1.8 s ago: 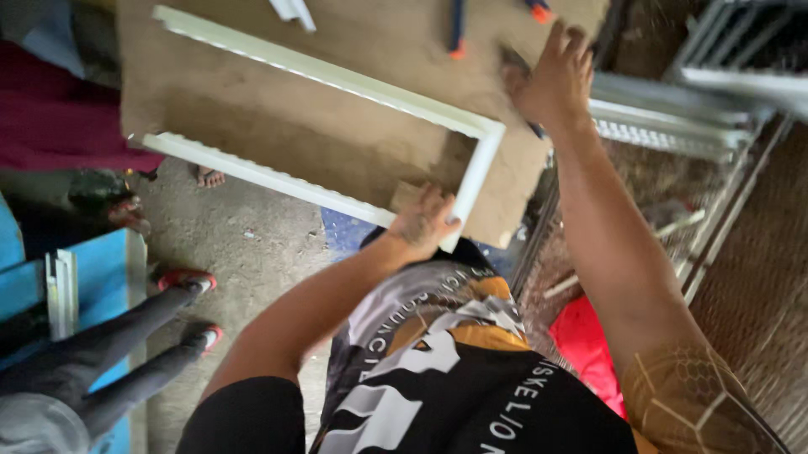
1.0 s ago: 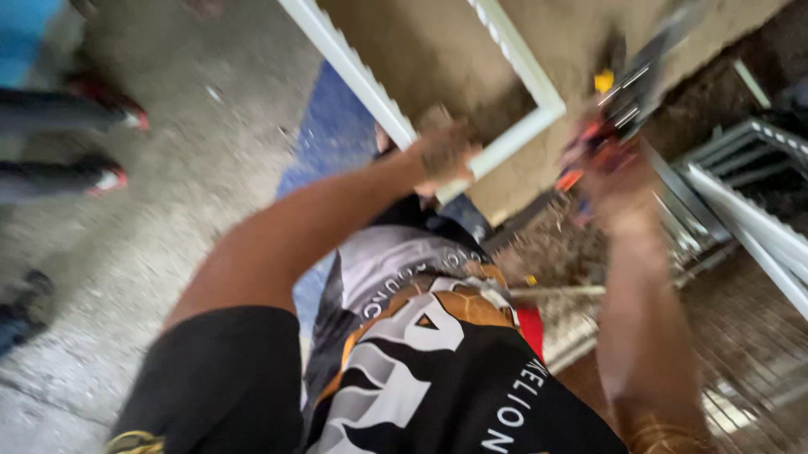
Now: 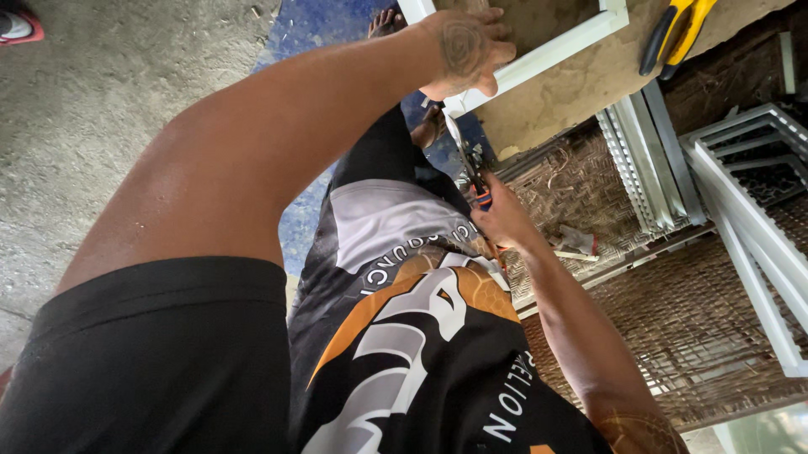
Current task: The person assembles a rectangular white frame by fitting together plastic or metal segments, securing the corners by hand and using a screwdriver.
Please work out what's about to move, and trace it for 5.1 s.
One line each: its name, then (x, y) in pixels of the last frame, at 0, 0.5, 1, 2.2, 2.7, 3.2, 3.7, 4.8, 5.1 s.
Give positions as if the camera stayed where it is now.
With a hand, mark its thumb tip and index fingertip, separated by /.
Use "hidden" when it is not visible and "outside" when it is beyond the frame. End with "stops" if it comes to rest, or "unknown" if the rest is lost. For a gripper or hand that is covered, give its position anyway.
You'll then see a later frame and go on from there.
white rectangular frame: (530, 53) (535, 54) (532, 50) (533, 46) (534, 48) (523, 51) outside outside outside
tin snips with blue and orange handles: (473, 170) (475, 171) (469, 169) (470, 169) (470, 168) (468, 170) (500, 222) (487, 183) (491, 180)
left hand: (440, 76)/(475, 95) (445, 79)/(479, 95) (442, 76)/(482, 92) (440, 80)/(480, 90) (439, 83)/(477, 91) (437, 74)/(472, 96) (454, 104)/(490, 109) (532, 118)/(559, 120) (533, 114)/(562, 116)
right hand: (476, 207)/(476, 183) (478, 206)/(481, 183) (470, 204)/(475, 177) (471, 205)/(480, 182) (472, 203)/(478, 183) (471, 200)/(475, 183) (486, 239)/(495, 218) (447, 202)/(456, 195) (450, 199)/(459, 192)

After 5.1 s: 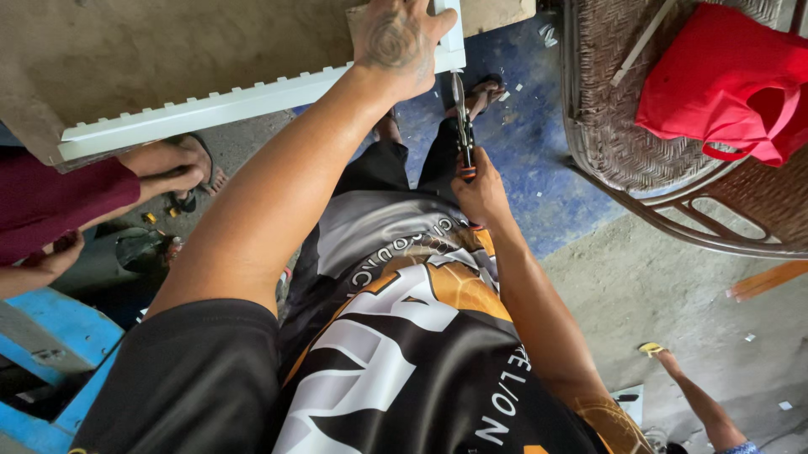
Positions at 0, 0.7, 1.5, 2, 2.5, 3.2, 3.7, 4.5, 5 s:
white rectangular frame: (259, 86) (254, 86) (254, 69) outside outside outside outside outside outside
tin snips with blue and orange handles: (463, 134) (460, 133) (515, 143) outside outside stops
yellow-handled pliers: outside outside outside outside outside hidden hidden (479, 115) (478, 105)
left hand: (419, 58)/(440, 23) (417, 59)/(441, 21) (421, 58)/(445, 24) (439, 80)/(454, 35) (422, 46)/(452, 22) (419, 54)/(452, 19) (411, 57)/(443, 25) (456, 56)/(483, 19) (457, 49)/(482, 6)
right hand: (459, 179)/(464, 164) (452, 177)/(456, 162) (491, 172)/(491, 164) (524, 22)/outside (472, 50)/(482, 56) (472, 101)/(473, 107) outside (480, 145)/(475, 126) (477, 133)/(472, 120)

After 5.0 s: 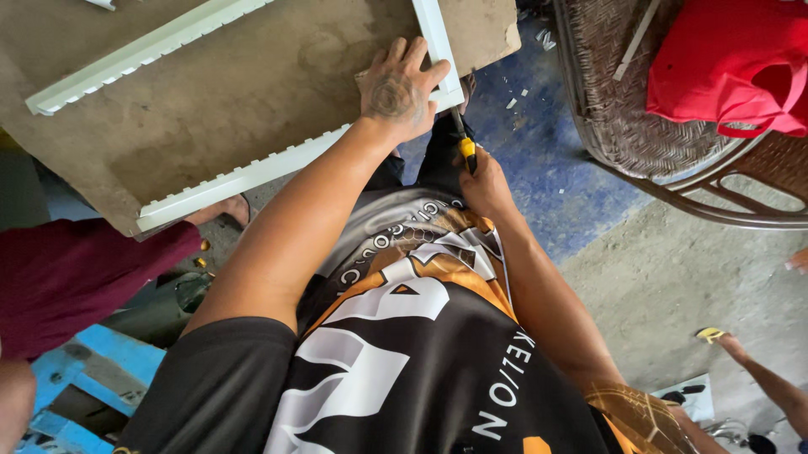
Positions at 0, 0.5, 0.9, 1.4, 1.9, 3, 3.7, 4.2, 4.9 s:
white rectangular frame: (259, 101) (259, 79) (247, 78) (299, 94) (317, 102) (271, 77) (259, 55) (282, 72) (288, 90)
yellow-handled pliers: (466, 145) (478, 121) (481, 124) (488, 138) (492, 130) (550, 128) outside stops
left hand: (429, 107)/(443, 69) (431, 102)/(451, 75) (429, 100)/(449, 68) (437, 107)/(448, 59) (437, 107)/(448, 60) (429, 111)/(447, 74) (431, 124)/(447, 63) (429, 146)/(436, 79) outside
right hand: (467, 171)/(461, 160) (483, 152)/(484, 155) (491, 161)/(478, 150) (477, 165)/(469, 134) (477, 155)/(470, 119) (534, 149)/(536, 138) outside (435, 53)/(461, 23) (447, 41)/(470, 21)

